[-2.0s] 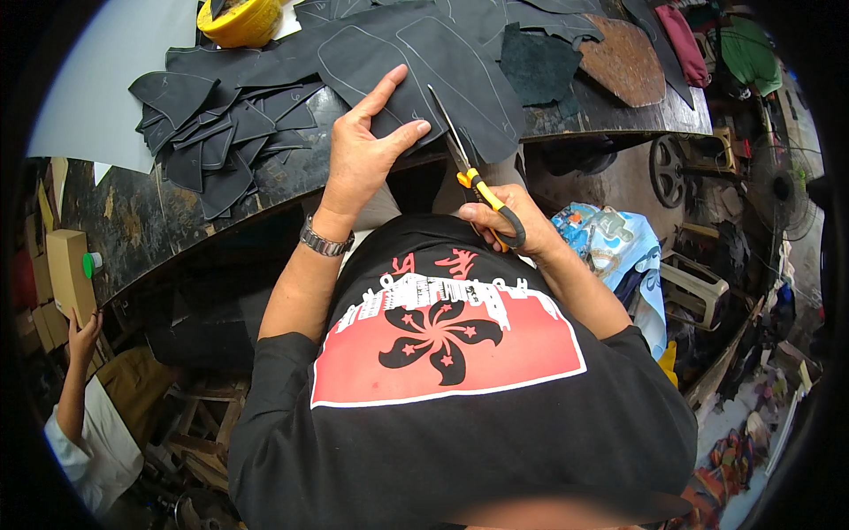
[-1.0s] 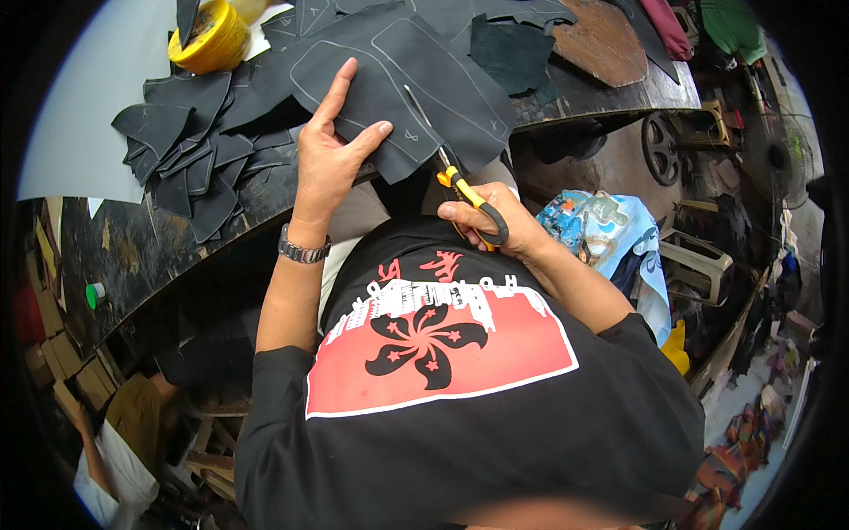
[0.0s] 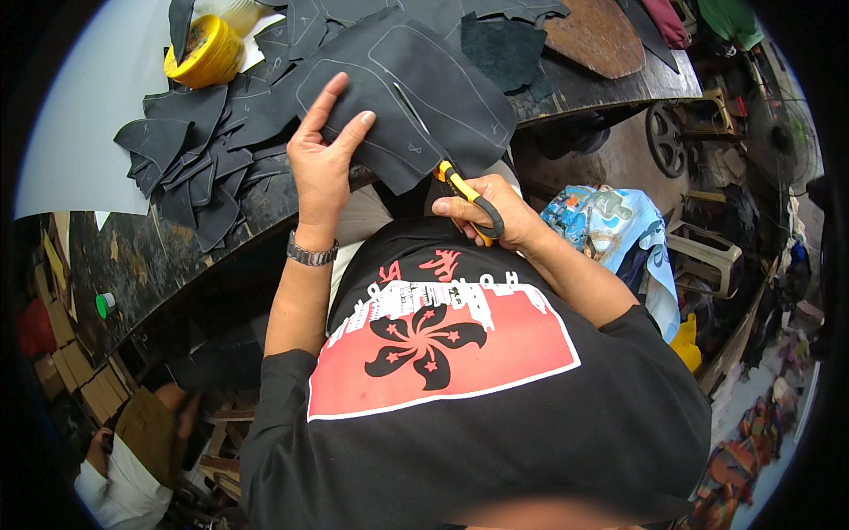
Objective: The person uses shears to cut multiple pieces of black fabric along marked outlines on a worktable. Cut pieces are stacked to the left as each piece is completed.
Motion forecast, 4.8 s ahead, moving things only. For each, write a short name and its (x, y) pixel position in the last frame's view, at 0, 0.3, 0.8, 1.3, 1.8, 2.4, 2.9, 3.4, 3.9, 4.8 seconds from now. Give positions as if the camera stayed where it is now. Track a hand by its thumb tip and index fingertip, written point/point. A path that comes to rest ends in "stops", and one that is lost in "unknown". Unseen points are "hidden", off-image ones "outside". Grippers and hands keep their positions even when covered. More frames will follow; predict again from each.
yellow and black shears: (447, 168) (454, 158) (451, 160) (444, 150) (436, 141) (437, 148) (434, 136) (432, 123) (434, 117) (436, 102)
black fabric piece with marked outline: (365, 117) (363, 107) (361, 113) (364, 116) (367, 119) (366, 125) (371, 132) (375, 133) (375, 142) (358, 134)
left hand: (377, 122)/(346, 76) (381, 124)/(351, 73) (379, 127)/(346, 71) (383, 132)/(354, 70) (377, 117)/(342, 63) (376, 123)/(341, 67) (379, 127)/(351, 66) (387, 137)/(361, 70) (386, 145)/(365, 74) (365, 142)/(345, 61)
right hand: (431, 204)/(460, 221) (437, 186)/(454, 209) (435, 198)/(458, 212) (432, 183)/(452, 204) (433, 173)/(446, 197) (426, 183)/(453, 203) (425, 169)/(452, 193) (423, 150)/(436, 172) (424, 150)/(440, 169) (431, 132)/(443, 153)

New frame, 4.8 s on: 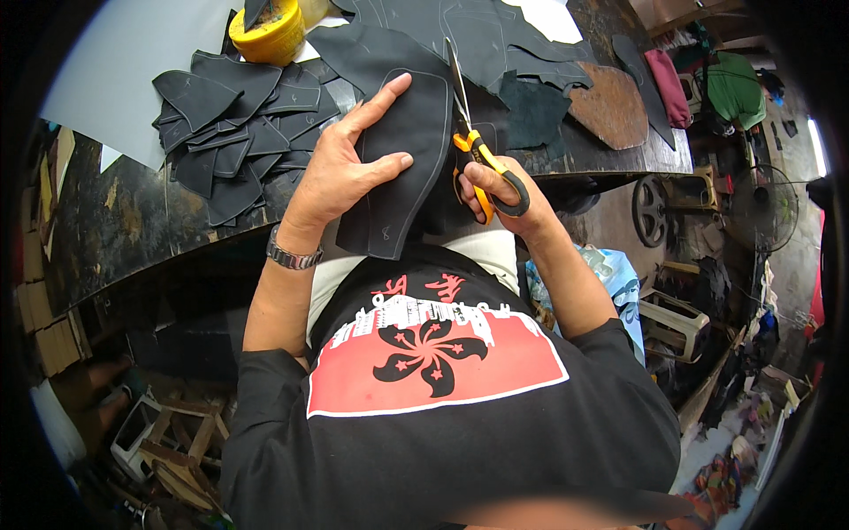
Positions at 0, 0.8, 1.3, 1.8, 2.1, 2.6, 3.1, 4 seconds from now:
yellow and black shears: (472, 142) (547, 18) (484, 169) (472, 166) (474, 156) (473, 165) (472, 176) (475, 168)
black fabric piece with marked outline: (402, 152) (323, 39) (378, 124) (385, 113) (364, 126) (364, 113) (363, 109) (370, 110)
left hand: (407, 161)/(408, 84) (344, 17)/outside (344, 104)/(391, 82) (411, 123)/(425, 112) (417, 136)/(437, 124) (409, 129)/(425, 117) (409, 124)/(426, 121) (410, 125)/(432, 122)
right hand: (464, 167)/(466, 188) (526, 74)/(526, 72) (471, 198)/(477, 216) (456, 197)/(459, 208) (464, 187)/(461, 198) (464, 197)/(469, 213) (455, 205)/(469, 224) (459, 198)/(478, 222)

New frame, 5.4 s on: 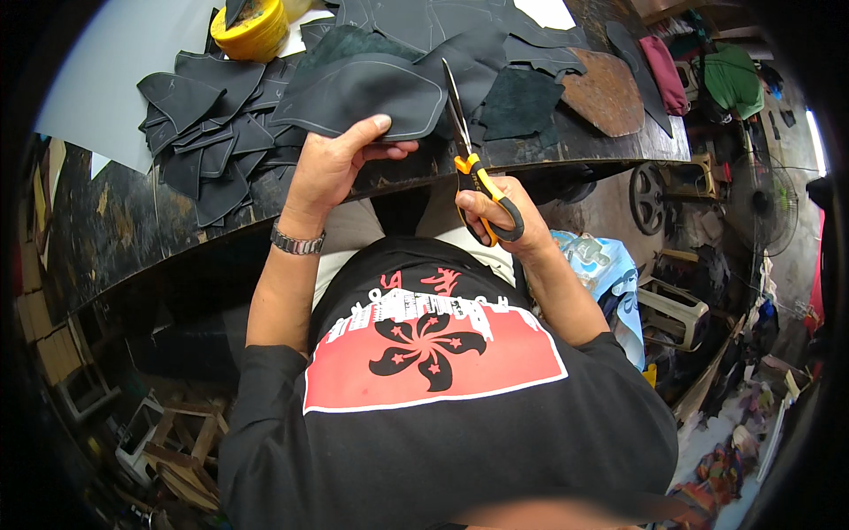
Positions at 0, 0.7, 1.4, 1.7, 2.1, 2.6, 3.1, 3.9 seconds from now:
yellow and black shears: (470, 163) (460, 165) (455, 176) (458, 175) (457, 180) (448, 185) (449, 180) (447, 173)
left hand: (383, 120)/(395, 106) (392, 121)/(385, 99) (390, 123)/(387, 83) (386, 123)/(381, 87) (384, 119)/(380, 85) (394, 120)/(352, 59) (395, 123)/(365, 61) (403, 138)/(378, 69)
right hand: (455, 195)/(472, 215) (455, 199)/(459, 212) (453, 209)/(457, 225) (454, 209)/(467, 224) (450, 214)/(467, 229) (438, 216)/(454, 231) (437, 213)/(455, 229) (433, 203)/(447, 222)

